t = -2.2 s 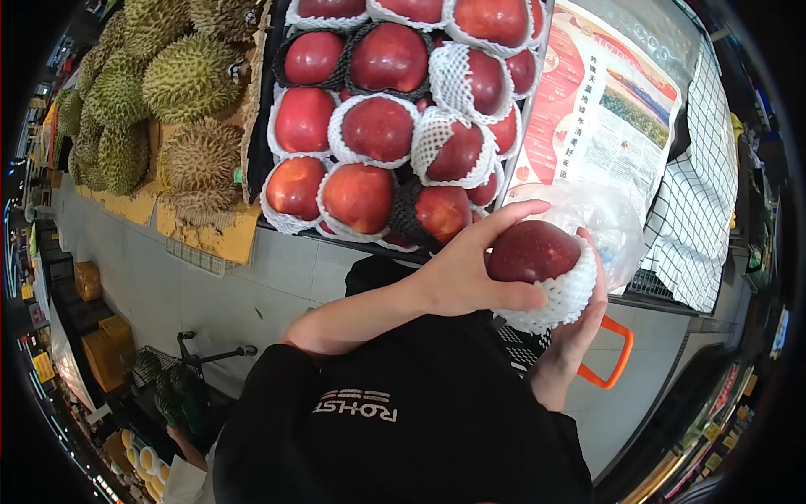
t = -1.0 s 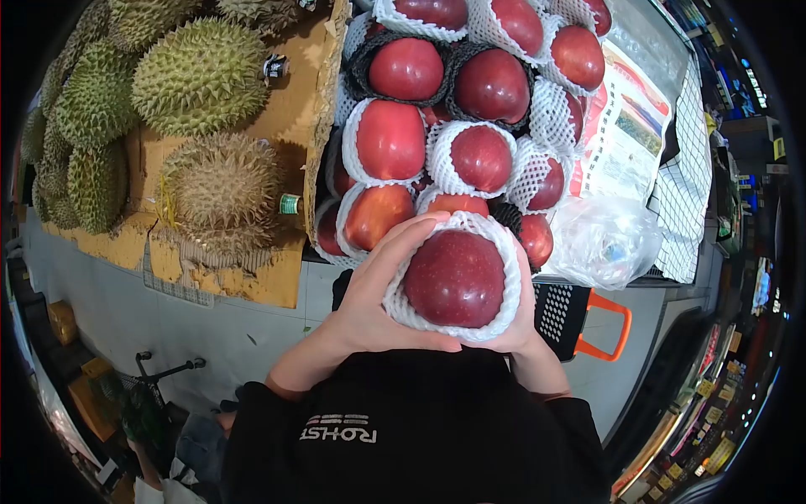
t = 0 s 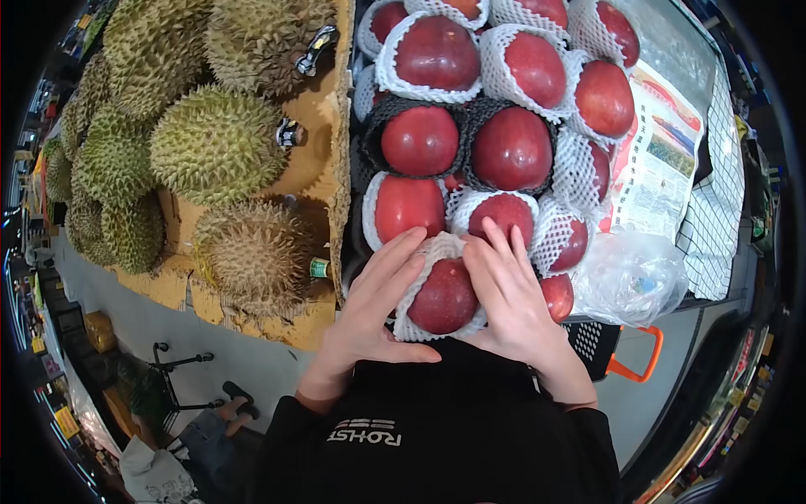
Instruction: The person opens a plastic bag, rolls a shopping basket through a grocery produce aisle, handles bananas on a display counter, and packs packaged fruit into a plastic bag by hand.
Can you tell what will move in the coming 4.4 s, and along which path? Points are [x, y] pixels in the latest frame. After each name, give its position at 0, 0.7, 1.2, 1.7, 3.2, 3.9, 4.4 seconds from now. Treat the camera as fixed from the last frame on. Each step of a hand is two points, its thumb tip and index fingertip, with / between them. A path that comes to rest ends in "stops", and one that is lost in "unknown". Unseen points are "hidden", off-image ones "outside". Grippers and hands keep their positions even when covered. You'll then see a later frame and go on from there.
clear plastic bag: [627, 277] [627, 277] [627, 277] [627, 277] [583, 341] [502, 376] [542, 368]
left hand: [443, 358]/[427, 253] [435, 324]/[428, 255] [395, 309]/[387, 231] [353, 435]/[389, 370] [594, 355]/[591, 349] [472, 382]/[482, 371] [491, 406]/[510, 403]
right hand: [455, 330]/[464, 248] [450, 346]/[484, 249] [451, 343]/[508, 270] [539, 364]/[586, 340] [611, 376]/[609, 368] [547, 404]/[544, 399] [517, 430]/[517, 424]

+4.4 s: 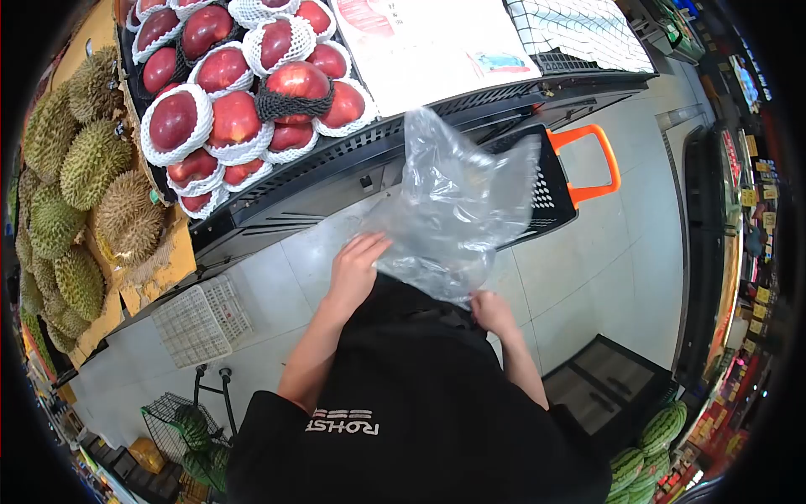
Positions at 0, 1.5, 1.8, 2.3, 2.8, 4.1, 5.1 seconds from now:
clear plastic bag: [451, 208] [410, 269] [366, 241] [398, 241] [427, 233] [400, 216] [430, 172]
left hand: [370, 255]/[388, 238] [351, 296]/[360, 282] [430, 278]/[435, 250] [295, 217]/[300, 202] [248, 212]/[273, 228] [219, 242]/[248, 246] [335, 244]/[305, 250]
right hand: [475, 295]/[474, 290] [523, 278]/[515, 265] [436, 283]/[427, 228] [490, 276]/[480, 259] [591, 190]/[573, 183] [579, 144]/[569, 141] [335, 240]/[322, 219]

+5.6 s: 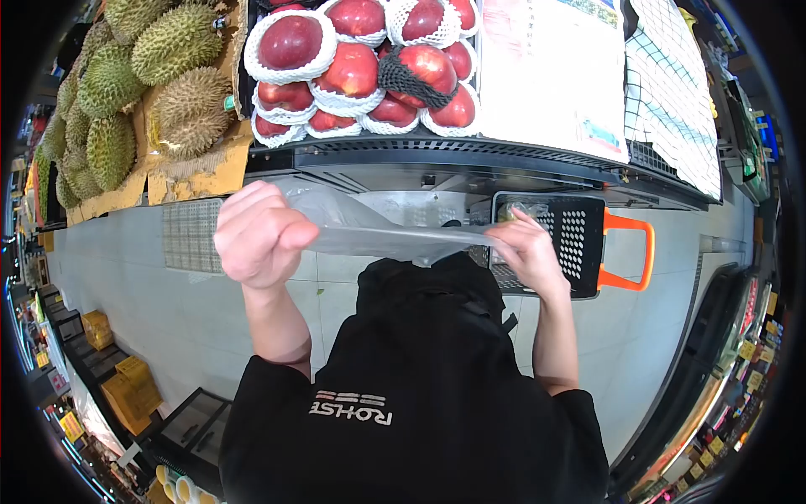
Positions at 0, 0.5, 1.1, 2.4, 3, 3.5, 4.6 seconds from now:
clear plastic bag: [384, 234] [418, 231] [458, 238] [430, 229] [416, 246] [431, 234] [443, 227]
left hand: [336, 238]/[300, 225] [231, 167]/[259, 190] [210, 178]/[245, 201] [280, 193]/[296, 218] [424, 263]/[407, 237] [315, 228]/[315, 223] [341, 201]/[337, 199]
right hand: [491, 243]/[490, 236] [605, 249]/[601, 255] [604, 250]/[601, 236] [619, 206]/[616, 200] [464, 234]/[460, 232] [590, 200]/[572, 199] [562, 196]/[590, 162]

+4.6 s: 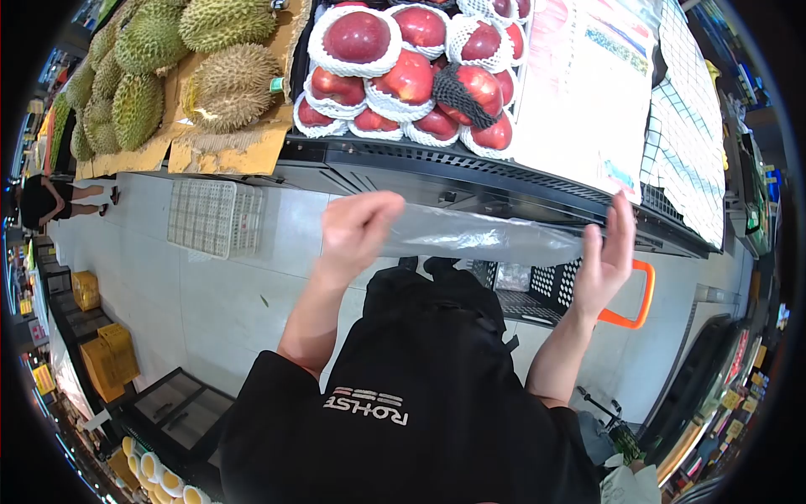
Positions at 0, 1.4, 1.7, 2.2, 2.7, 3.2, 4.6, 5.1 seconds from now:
clear plastic bag: [485, 237] [513, 252] [499, 243] [485, 247] [515, 256] [495, 243] [428, 202] [448, 226]
left hand: [395, 197]/[390, 195] [354, 245]/[360, 241] [348, 241]/[345, 237] [303, 221]/[318, 220] [375, 241]/[371, 240] [317, 225]/[318, 225] [338, 190]/[363, 202] [367, 253]/[372, 259]
right hand: [588, 224]/[616, 197] [665, 242]/[654, 231] [661, 238]/[650, 227] [659, 241]/[651, 231] [662, 251]/[651, 244] [640, 241]/[628, 242] [513, 263]/[515, 260] [531, 255]/[527, 256]

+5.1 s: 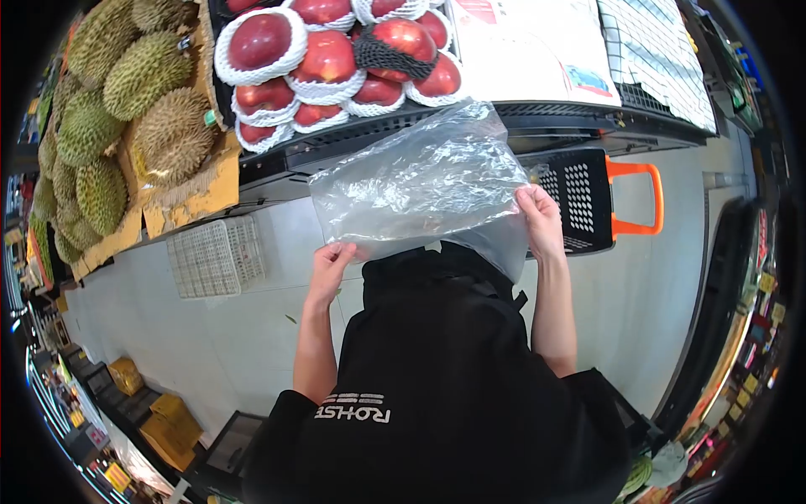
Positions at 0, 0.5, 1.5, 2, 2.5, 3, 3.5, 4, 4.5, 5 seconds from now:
clear plastic bag: [426, 189] [430, 222] [508, 239] [522, 225] [535, 216] [526, 235] [524, 248] [527, 226] [527, 214] [527, 214]
left hand: [355, 244]/[363, 247] [339, 210]/[338, 204] [512, 191]/[514, 202] [557, 221]/[549, 219] [590, 203]/[576, 198] [581, 238]/[570, 215] [572, 253]/[570, 236] [537, 257]/[527, 245] [544, 250]/[534, 241] [517, 259]/[505, 251]
right hand: [521, 191]/[518, 194] [498, 270]/[506, 234] [604, 251]/[598, 237] [603, 223]/[594, 214] [590, 238]/[585, 217] [581, 222]/[571, 220] [568, 230]/[561, 236] [558, 229]/[562, 235] [609, 209]/[611, 205] [656, 201]/[663, 194]

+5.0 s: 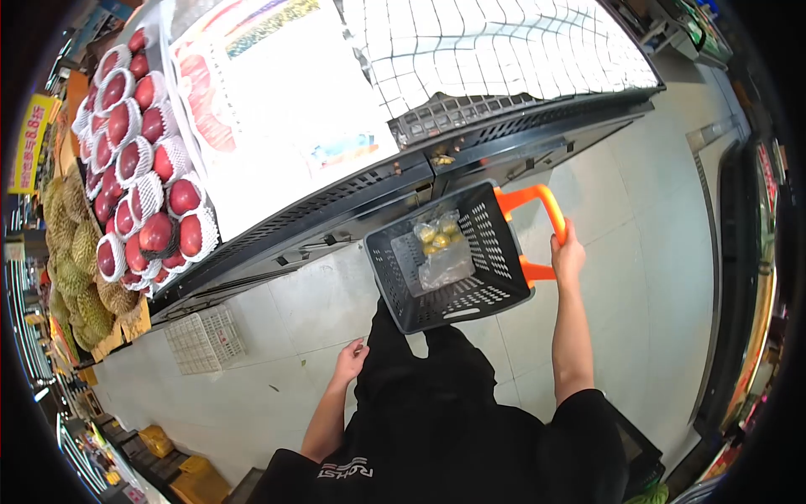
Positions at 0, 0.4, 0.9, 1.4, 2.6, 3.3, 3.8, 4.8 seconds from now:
black shopping basket with orange handle: [447, 257] [447, 261] [443, 269] [444, 274] [506, 284] [545, 277] [563, 252] [624, 196]
left hand: [367, 346]/[362, 337] [365, 354]/[362, 344] [353, 347]/[348, 339] [333, 358]/[329, 350] [367, 352]/[362, 342] [523, 336]/[512, 331] [551, 290]/[535, 295] [632, 219]/[619, 220]
right hand: [556, 235]/[568, 220] [557, 240]/[563, 228] [555, 255]/[562, 246] [559, 274]/[566, 262] [554, 364]/[555, 365] [551, 360]/[549, 355] [564, 317]/[555, 316] [639, 235]/[632, 241]

